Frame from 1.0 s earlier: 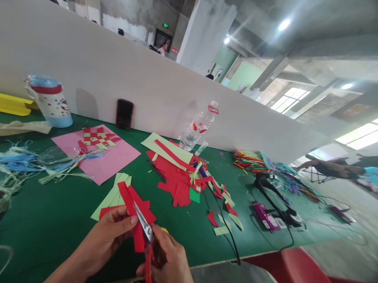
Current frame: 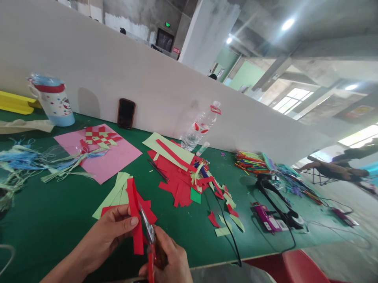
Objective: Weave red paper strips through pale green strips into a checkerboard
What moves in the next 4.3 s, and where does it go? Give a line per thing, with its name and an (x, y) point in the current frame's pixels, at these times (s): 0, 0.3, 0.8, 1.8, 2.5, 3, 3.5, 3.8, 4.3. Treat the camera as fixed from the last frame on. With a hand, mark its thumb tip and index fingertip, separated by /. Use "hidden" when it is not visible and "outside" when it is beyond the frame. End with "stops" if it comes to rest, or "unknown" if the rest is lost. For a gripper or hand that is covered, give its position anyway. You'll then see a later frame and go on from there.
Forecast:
red and yellow scissors: (152, 240) (155, 238) (175, 225) (152, 234) (152, 236) (152, 236) (156, 234) (192, 205) (194, 203)
red paper strip: (135, 216) (135, 216) (130, 208) (112, 197) (115, 197) (115, 197) (121, 198) (100, 190) (78, 188)
left hand: (141, 217)/(147, 213) (142, 217)/(148, 213) (138, 207)/(141, 204) (133, 210)/(129, 195) (133, 211)/(133, 195) (133, 213)/(134, 197) (136, 213)/(135, 199) (114, 205)/(112, 189) (77, 194)/(74, 184)
right hand: (136, 266)/(147, 226) (139, 269)/(150, 224) (157, 240)/(169, 211) (147, 261)/(149, 224) (137, 271)/(146, 228) (134, 265)/(146, 231) (143, 254)/(153, 224) (191, 214)/(193, 199) (201, 214)/(200, 200)

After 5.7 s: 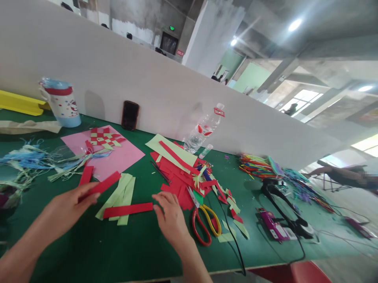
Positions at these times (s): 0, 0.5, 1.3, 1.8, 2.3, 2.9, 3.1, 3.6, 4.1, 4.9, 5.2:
red paper strip: (99, 188) (83, 189) (74, 198) stops
red paper strip: (128, 210) (125, 209) (145, 173) (158, 185) stops
pale green paper strip: (111, 201) (111, 201) (120, 184) (98, 181) (94, 189) stops
pale green paper strip: (126, 200) (126, 200) (126, 200) (119, 202) (134, 202) (158, 256) (155, 243) (143, 208) (146, 205) (139, 201) (138, 204)
left hand: (100, 193)/(100, 187) (74, 186)/(75, 178) (108, 189)/(106, 194) (106, 188)/(106, 183) (140, 204)/(146, 199) (152, 245)/(151, 249) (155, 236)/(146, 245) (145, 212)/(141, 222) (147, 210)/(145, 216) (145, 210)/(143, 210) (144, 209)/(144, 212)
right hand: (159, 204)/(153, 195) (138, 210)/(135, 207) (142, 184)/(140, 178) (137, 179)/(135, 178) (149, 214)/(151, 219) (164, 213)/(160, 215) (167, 205)/(164, 199) (141, 228)/(143, 240) (149, 226)/(152, 228) (142, 226)/(146, 228) (143, 226)/(145, 235)

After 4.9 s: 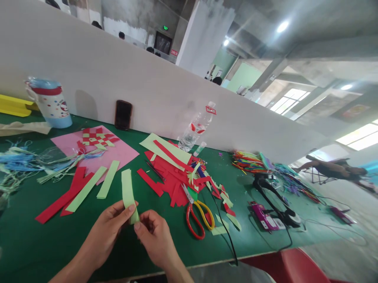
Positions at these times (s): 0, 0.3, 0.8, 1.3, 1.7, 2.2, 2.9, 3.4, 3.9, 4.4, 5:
red and yellow scissors: (193, 203) (193, 203) (193, 204) (194, 203) (183, 219) (150, 227) stops
pale green paper strip: (129, 197) (128, 200) (116, 192) (113, 191) (107, 191) (99, 195) (101, 194) (101, 194) (102, 194) (103, 193) (106, 195)
left hand: (137, 207)/(137, 207) (137, 206)/(137, 209) (133, 200)/(132, 201) (128, 202)/(127, 199) (127, 202)/(124, 200) (125, 207)/(122, 203) (125, 208)/(122, 205) (125, 208)/(124, 205) (125, 208)/(124, 207) (126, 208)/(126, 207) (128, 211)/(129, 210)
right hand: (135, 222)/(139, 225) (137, 223)/(139, 232) (199, 216)/(198, 205) (201, 217)/(200, 203) (177, 233)/(181, 204) (152, 248)/(151, 212) (150, 248)/(150, 213) stops

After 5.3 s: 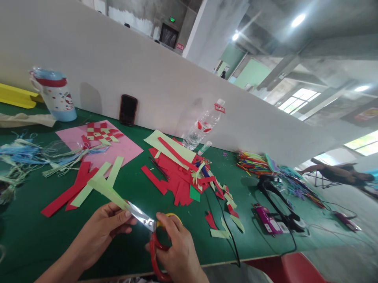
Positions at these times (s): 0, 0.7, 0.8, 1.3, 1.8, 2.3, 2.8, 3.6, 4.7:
pale green paper strip: (110, 193) (110, 194) (115, 194) (118, 198) (119, 199) (119, 199) (120, 201) (121, 204) (123, 206)
left hand: (133, 210)/(132, 209) (134, 212)/(132, 210) (133, 210)/(133, 208) (132, 206)/(130, 213) (133, 208)/(131, 215) (133, 209)/(130, 216) (131, 209)/(129, 216) (133, 212)/(132, 219) (135, 217)/(134, 223)
right hand: (151, 246)/(155, 213) (150, 248)/(155, 216) (151, 246)/(156, 215) (151, 246)/(156, 215) (149, 247)/(154, 217) (148, 249)/(155, 216) (147, 249)/(153, 217) (147, 250)/(153, 217) (143, 251)/(152, 218)

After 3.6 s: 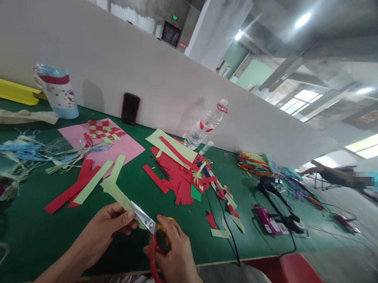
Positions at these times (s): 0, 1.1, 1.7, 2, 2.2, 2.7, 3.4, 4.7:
pale green paper strip: (124, 202) (126, 205) (126, 206) (125, 206) (126, 206) (128, 207) stops
left hand: (136, 211)/(134, 217) (138, 216)/(137, 221) (139, 219)/(136, 225) (138, 219)/(136, 225) (138, 220)/(135, 226) (140, 219)/(139, 227) (141, 225)/(140, 231) (129, 199)/(126, 203)

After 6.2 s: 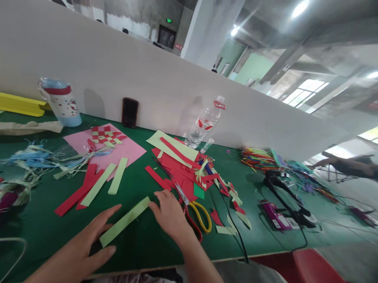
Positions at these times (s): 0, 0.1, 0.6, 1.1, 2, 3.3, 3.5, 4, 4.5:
red paper strip: (87, 185) (87, 185) (87, 185) (87, 185) (107, 176) (113, 187) stops
red paper strip: (79, 194) (79, 194) (79, 194) (98, 175) (115, 181) (121, 186) stops
pale green paper strip: (98, 185) (98, 185) (98, 185) (104, 181) (125, 180) (128, 180) stops
pale green paper strip: (118, 176) (118, 176) (118, 176) (118, 176) (136, 175) stops
pale green paper strip: (125, 222) (128, 217) (133, 210) (151, 181) (149, 168) (151, 171) (148, 164) (122, 148) (119, 147)
left hand: (109, 242)/(117, 207) (117, 230)/(121, 204) (130, 218)/(131, 212) (102, 192)/(104, 182) (114, 179)/(112, 166) (118, 165)/(121, 157) (113, 154)/(116, 146) stops
right hand: (154, 202)/(153, 196) (149, 202)/(149, 198) (145, 204)/(142, 205) (168, 171)/(167, 170) (157, 190)/(155, 177) (152, 152)/(154, 149) (152, 148)/(150, 148) (111, 135)/(110, 134) (106, 137)/(106, 137)

